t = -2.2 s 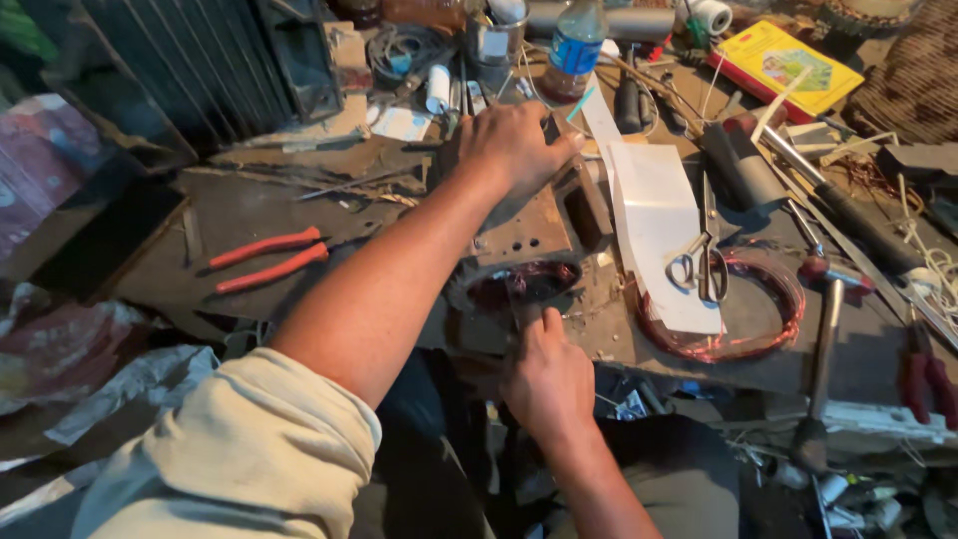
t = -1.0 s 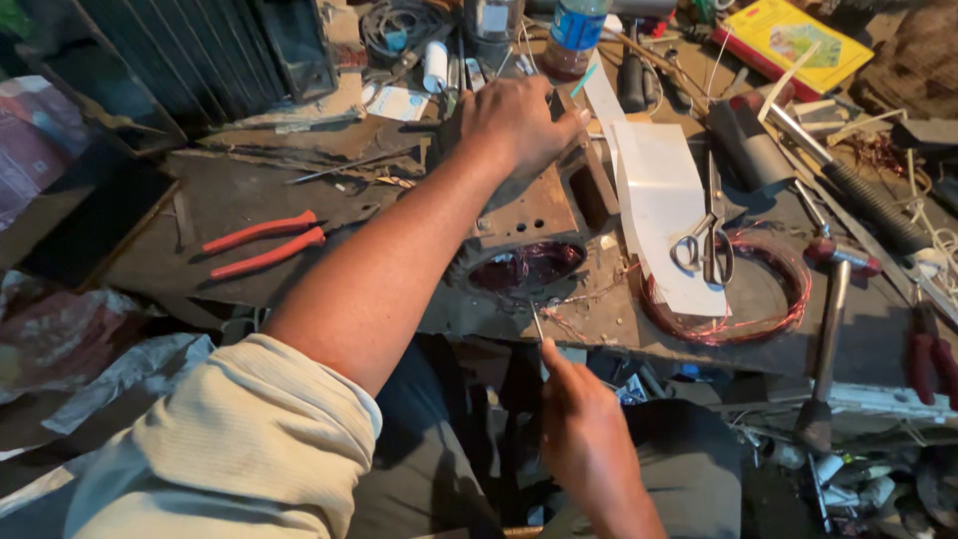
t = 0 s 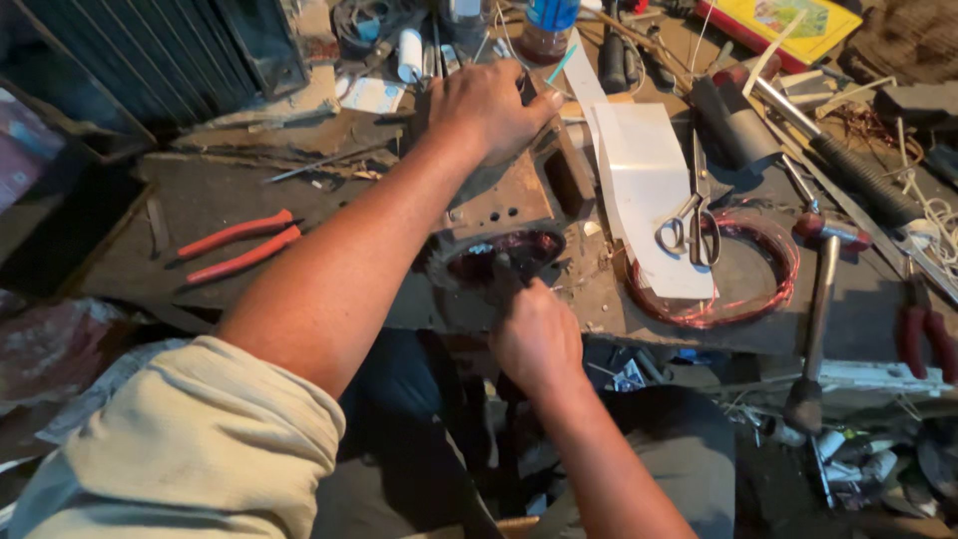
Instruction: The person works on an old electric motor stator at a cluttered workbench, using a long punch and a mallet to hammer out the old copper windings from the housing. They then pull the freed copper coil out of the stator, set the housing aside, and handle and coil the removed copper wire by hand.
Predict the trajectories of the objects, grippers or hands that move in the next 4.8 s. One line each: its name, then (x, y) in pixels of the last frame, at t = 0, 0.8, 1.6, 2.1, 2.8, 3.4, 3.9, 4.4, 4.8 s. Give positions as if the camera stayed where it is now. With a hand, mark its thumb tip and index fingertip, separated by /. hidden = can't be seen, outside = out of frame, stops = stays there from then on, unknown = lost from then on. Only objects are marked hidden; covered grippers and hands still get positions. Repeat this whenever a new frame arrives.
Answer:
rusty finned motor stator housing: (506, 195) (474, 189) (422, 234) (422, 211) (479, 203) (447, 204) stops
long green-handled screwdriver: (519, 312) (524, 350) (562, 327) (610, 178) (639, 102) (606, 345) (582, 282) (570, 247) (570, 247)
left hand: (559, 99)/(517, 81) (517, 73)/(490, 88) (334, 186)/(343, 189) (385, 260)/(377, 239) (557, 351)/(509, 277) (464, 310)/(479, 322) (479, 277)/(498, 302) (466, 312)/(457, 298) (472, 321)/(470, 285)
right hand: (512, 312)/(505, 291) (536, 403)/(529, 358) (496, 422)/(538, 370) (483, 259)/(555, 208) (590, 181)/(619, 127) (593, 428)/(613, 372) (570, 357)/(588, 306) (551, 279)/(551, 258) (499, 322)/(507, 307)

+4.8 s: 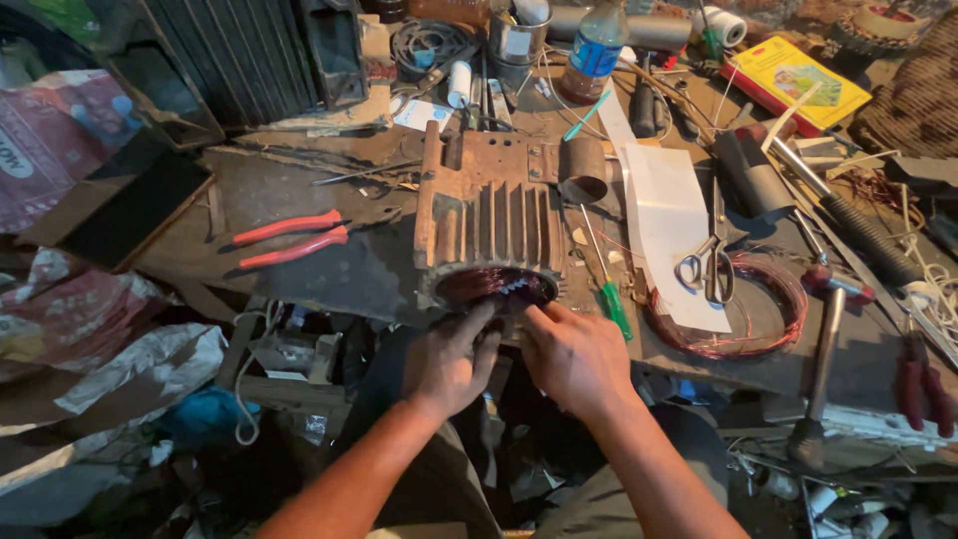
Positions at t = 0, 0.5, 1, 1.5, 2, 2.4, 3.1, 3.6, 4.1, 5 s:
red-faced mallet with steel handle: (826, 347) (826, 347) (851, 344) (672, 368) (536, 364) (553, 383) (512, 374) (452, 418) (537, 348) (512, 382)
left hand: (496, 334)/(498, 300) (485, 356)/(490, 302) (486, 354)/(498, 292) (488, 352)/(494, 289) (489, 362)/(480, 345) (480, 359)/(488, 295) (482, 386)/(489, 392) (481, 374)/(480, 383) (468, 378)/(476, 378) (474, 379)/(477, 382)
right hand: (523, 337)/(532, 324) (748, 349)/(768, 344) (838, 386)/(873, 378) (722, 408)/(694, 389) (601, 437)/(567, 379) (584, 443)/(581, 391) (537, 457)/(531, 407) (542, 483)/(499, 430) (592, 431)/(562, 379) (535, 460)/(529, 403)

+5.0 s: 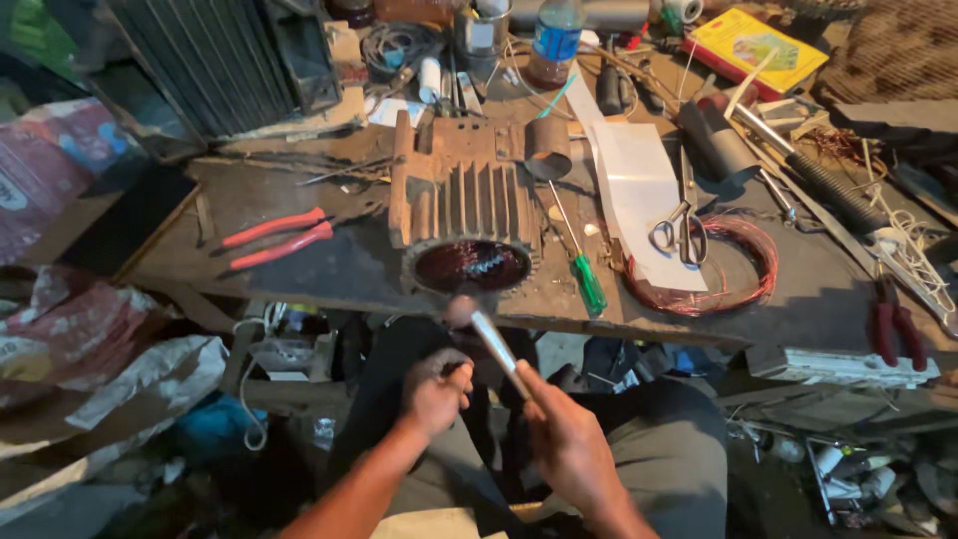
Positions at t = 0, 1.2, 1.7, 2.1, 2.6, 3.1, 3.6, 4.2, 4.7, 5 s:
long green-handled screwdriver: (578, 249) (586, 210) (467, 420) (456, 402) (461, 403) (461, 402) (464, 402) (461, 393) (461, 388) (469, 385)
red-faced mallet with steel handle: (501, 355) (678, 397) (675, 392) (682, 398) (675, 398) (674, 399) (652, 382) (597, 336) (549, 347) (593, 358)
left hand: (470, 362)/(474, 365) (627, 253)/(574, 219) (468, 457)/(486, 463) (458, 414)/(475, 417) (459, 410)/(478, 421) (455, 402)/(474, 416) (453, 401)/(473, 411) (455, 393)/(466, 412) (457, 379)/(467, 409) (466, 362)/(470, 395)
right hand: (531, 429)/(520, 374) (647, 448)/(681, 420) (650, 456)/(676, 427) (656, 460)/(681, 430) (650, 461)/(676, 428) (650, 459)/(674, 428) (631, 449)/(651, 411) (589, 419)/(601, 370) (558, 409)/(560, 364) (592, 419)/(600, 373)

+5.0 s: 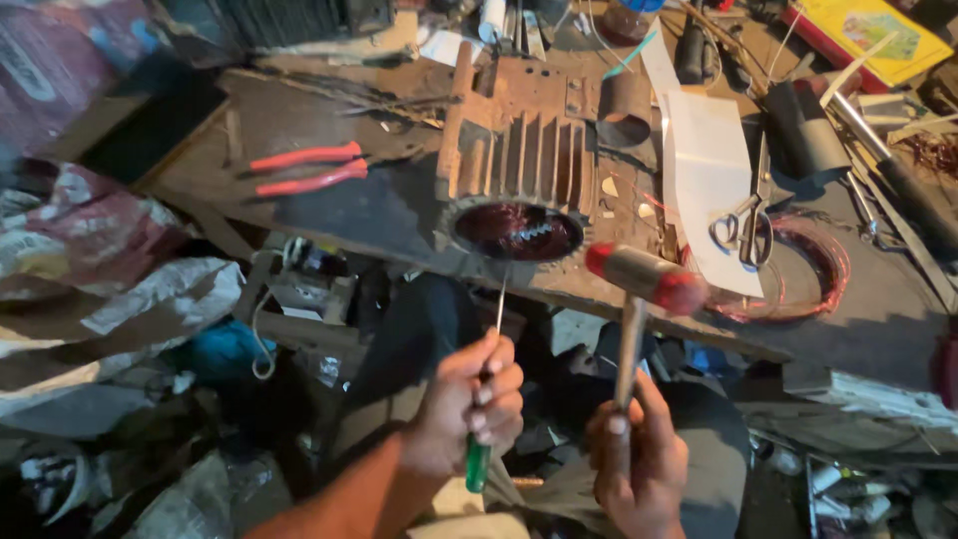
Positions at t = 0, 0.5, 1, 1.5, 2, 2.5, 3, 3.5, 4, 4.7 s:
long green-handled screwdriver: (493, 359) (502, 318) (499, 314) (498, 316) (500, 316) (499, 377) (503, 360) (509, 317) (506, 312) (704, 436)
red-faced mallet with steel handle: (629, 352) (611, 355) (576, 331) (625, 351) (609, 358) (625, 352) (620, 353) (671, 387) (553, 323) (744, 361)
left hand: (490, 333)/(490, 368) (509, 310)/(514, 331) (507, 319)/(507, 348) (513, 314)/(508, 341) (510, 324)/(510, 340) (510, 399)/(507, 421) (503, 382)/(507, 406) (522, 309)/(517, 330) (524, 315)/(514, 328) (613, 496)/(601, 460)
right hand: (617, 416)/(633, 369) (605, 413)/(611, 370) (586, 388)/(588, 354) (608, 389)/(615, 351) (598, 407)/(603, 375) (606, 400)/(608, 376) (604, 402)/(605, 377) (615, 393)/(627, 363) (566, 376)/(573, 344) (687, 428)/(684, 393)

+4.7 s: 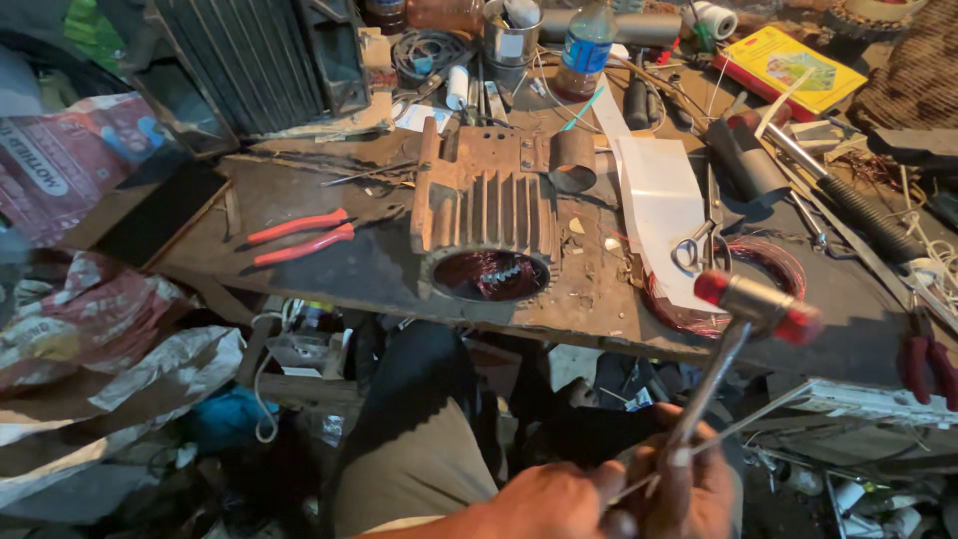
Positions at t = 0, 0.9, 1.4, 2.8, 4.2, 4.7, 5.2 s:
rusty finned motor stator housing: (489, 211) (495, 215) (499, 226) (447, 302) (433, 193) (425, 235) (459, 304)
long green-handled screwdriver: (692, 452) (844, 260) (874, 309) stops
red-faced mallet with steel handle: (716, 374) (838, 243) (847, 253) stops
left hand: (611, 522)/(598, 487) (465, 180)/(434, 132) (527, 201)/(518, 155) (460, 393)/(461, 336) (368, 199)/(369, 207) (378, 267)/(378, 248) (344, 257)/(363, 230)
right hand: (673, 446)/(670, 412) (838, 262)/(865, 239) (660, 266)/(669, 250) (509, 377)/(519, 349) (516, 196)/(519, 186) (536, 263)/(542, 243) (584, 368)/(574, 302)

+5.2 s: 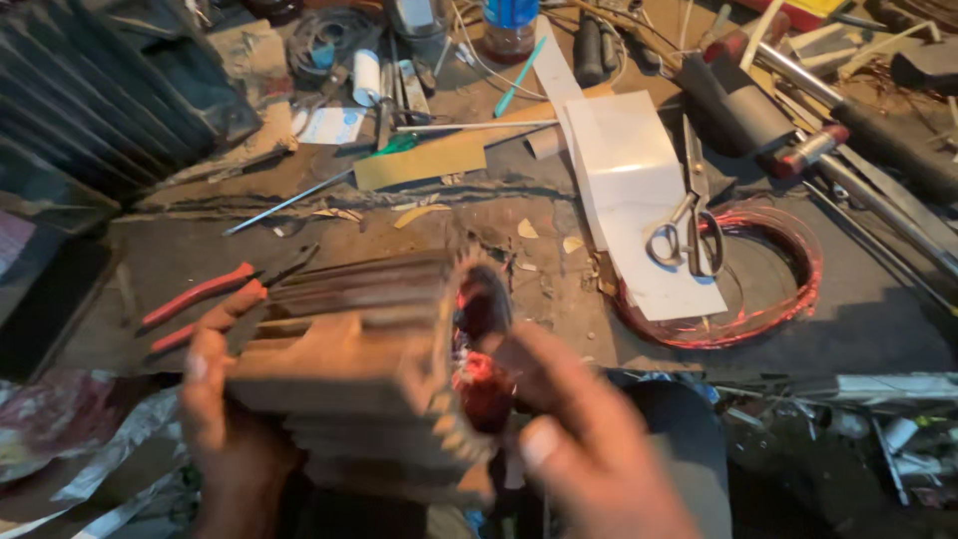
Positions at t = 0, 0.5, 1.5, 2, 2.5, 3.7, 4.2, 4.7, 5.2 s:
rusty finned motor stator housing: (367, 374) (367, 382) (383, 317) (387, 288) (369, 301) (441, 287) stops
left hand: (190, 361)/(250, 292) (281, 496)/(251, 350) (247, 356)/(288, 291) (228, 326)/(268, 286) (277, 276)/(290, 214) (360, 223)/(383, 194) (358, 215)/(390, 191) (340, 204)/(368, 188) (475, 186)/(453, 175)
right hand: (519, 447)/(510, 345) (422, 467)/(458, 339) (431, 446)/(495, 331) (465, 359)/(481, 282) (527, 305)/(547, 255) (525, 240)/(495, 193) (519, 235)/(491, 187) (522, 220)/(495, 184) (568, 258)/(574, 186)

